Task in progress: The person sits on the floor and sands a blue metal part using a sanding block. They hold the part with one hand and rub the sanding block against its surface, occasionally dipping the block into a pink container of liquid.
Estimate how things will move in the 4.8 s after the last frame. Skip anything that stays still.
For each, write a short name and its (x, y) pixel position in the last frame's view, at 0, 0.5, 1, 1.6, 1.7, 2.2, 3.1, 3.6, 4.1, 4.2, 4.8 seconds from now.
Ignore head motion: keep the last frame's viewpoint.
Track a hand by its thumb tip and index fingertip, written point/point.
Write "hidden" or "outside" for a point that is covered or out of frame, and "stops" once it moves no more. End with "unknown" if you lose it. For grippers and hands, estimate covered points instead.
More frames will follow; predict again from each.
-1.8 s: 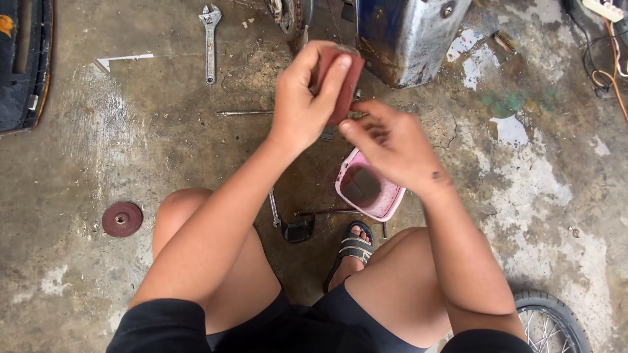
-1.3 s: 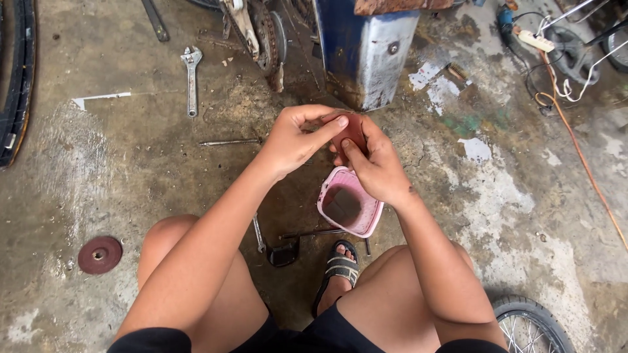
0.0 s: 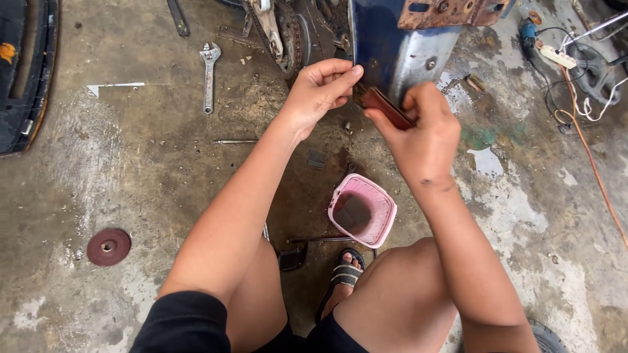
folded reddish-brown sandpaper: (387, 108) (397, 119) (384, 103) (377, 90) (396, 113) (399, 115) (393, 123) (372, 111) (372, 111) (382, 121) (387, 123)
left hand: (357, 73)/(358, 72) (356, 80)/(357, 65) (357, 82)/(360, 67) (341, 60)/(357, 68) (341, 60)/(355, 72) (337, 58)/(361, 68) (333, 57)/(363, 70) (341, 58)/(336, 85) (345, 62)/(329, 90) (341, 60)/(332, 86) (343, 62)/(325, 89)
right hand: (368, 111)/(409, 114) (368, 110)/(464, 67) (360, 97)/(467, 38) (352, 98)/(459, 29) (373, 115)/(473, 47) (370, 109)/(460, 24) (367, 113)/(451, 33) (360, 103)/(448, 40) (355, 104)/(444, 46) (365, 110)/(442, 41) (365, 107)/(439, 49)

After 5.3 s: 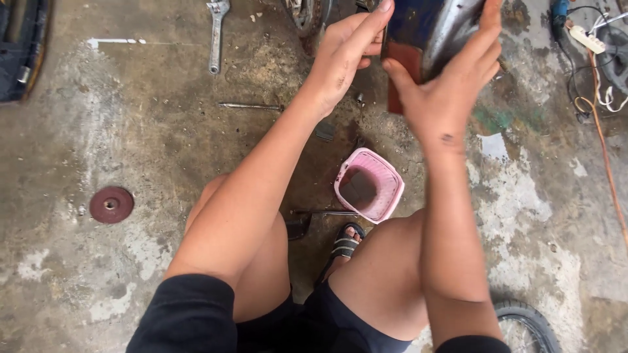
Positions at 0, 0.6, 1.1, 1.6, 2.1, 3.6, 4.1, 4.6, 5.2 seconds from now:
folded reddish-brown sandpaper: (403, 73) (417, 83) (402, 68) (411, 78) (421, 88) (462, 87) (453, 90) (453, 95) (424, 74)
left hand: (388, 4)/(368, 37) (384, 5)/(367, 43) (385, 4)/(380, 37) (385, 7)/(401, 25) (386, 9)/(396, 21) (382, 6)/(369, 38) (379, 4)/(389, 33) (378, 6)/(378, 38) (380, 7)/(382, 35)
right hand: (388, 62)/(492, 3) (394, 71)/outside (385, 63)/(498, 5) (388, 67)/(499, 5) (395, 75)/(496, 4) (467, 64)/(474, 57) (445, 69)/(450, 68) (439, 79)/(447, 82) (395, 68)/(473, 40)

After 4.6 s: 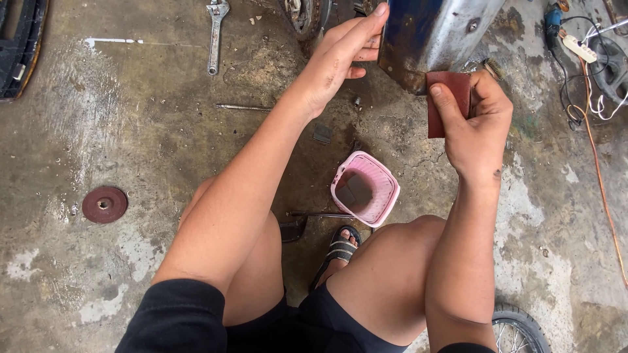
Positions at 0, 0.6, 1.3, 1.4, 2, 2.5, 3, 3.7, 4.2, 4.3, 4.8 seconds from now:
folded reddish-brown sandpaper: (448, 101) (421, 80) (402, 68) (407, 77) (421, 84) (409, 78) (405, 71) stops
left hand: (377, 13)/(376, 44) (379, 14)/(380, 41) (387, 15)/(379, 43) (387, 12)/(369, 42) (385, 12)/(393, 40) (395, 9)/(394, 29) (402, 33)/(393, 48) (395, 34)/(384, 23) (396, 33)/(391, 25) (396, 33)/(393, 25) (394, 30)/(396, 25)
right hand: (435, 85)/(443, 89) (392, 74)/(469, 49) (386, 67)/(483, 29) (389, 72)/(481, 30) (395, 78)/(477, 33) (393, 69)/(507, 20) (391, 67)/(508, 19) (385, 76)/(515, 18) (382, 70)/(510, 23) (387, 80)/(514, 17) (389, 71)/(507, 22)

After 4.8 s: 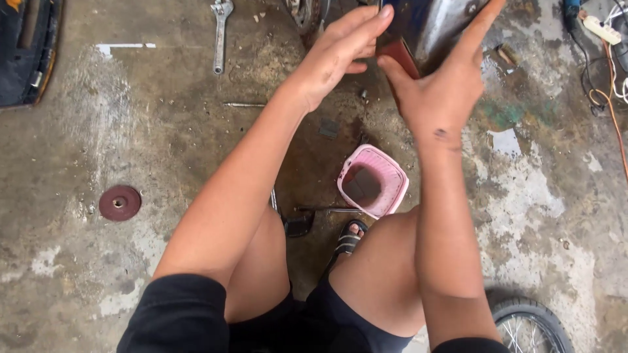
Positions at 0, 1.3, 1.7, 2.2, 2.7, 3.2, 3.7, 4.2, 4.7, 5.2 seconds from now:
folded reddish-brown sandpaper: (399, 64) (401, 64) (416, 79) (402, 66) (399, 58) (413, 80) (417, 79) (427, 85) stops
left hand: (380, 18)/(388, 13) (378, 21)/(392, 9) (378, 21)/(394, 6) (378, 23)/(395, 14) (380, 24)/outside (381, 21)/(396, 12) (379, 18)/(397, 14) (374, 16)/(389, 6) (362, 19)/outside (367, 17)/(375, 3)
right hand: (384, 62)/(502, 3) (388, 54)/(492, 7) (393, 60)/(488, 5) (392, 53)/(484, 7) (390, 46)/(483, 13) (396, 60)/(489, 8) (398, 60)/(486, 5) (409, 74)/outside (410, 76)/outside (407, 75)/(480, 0)

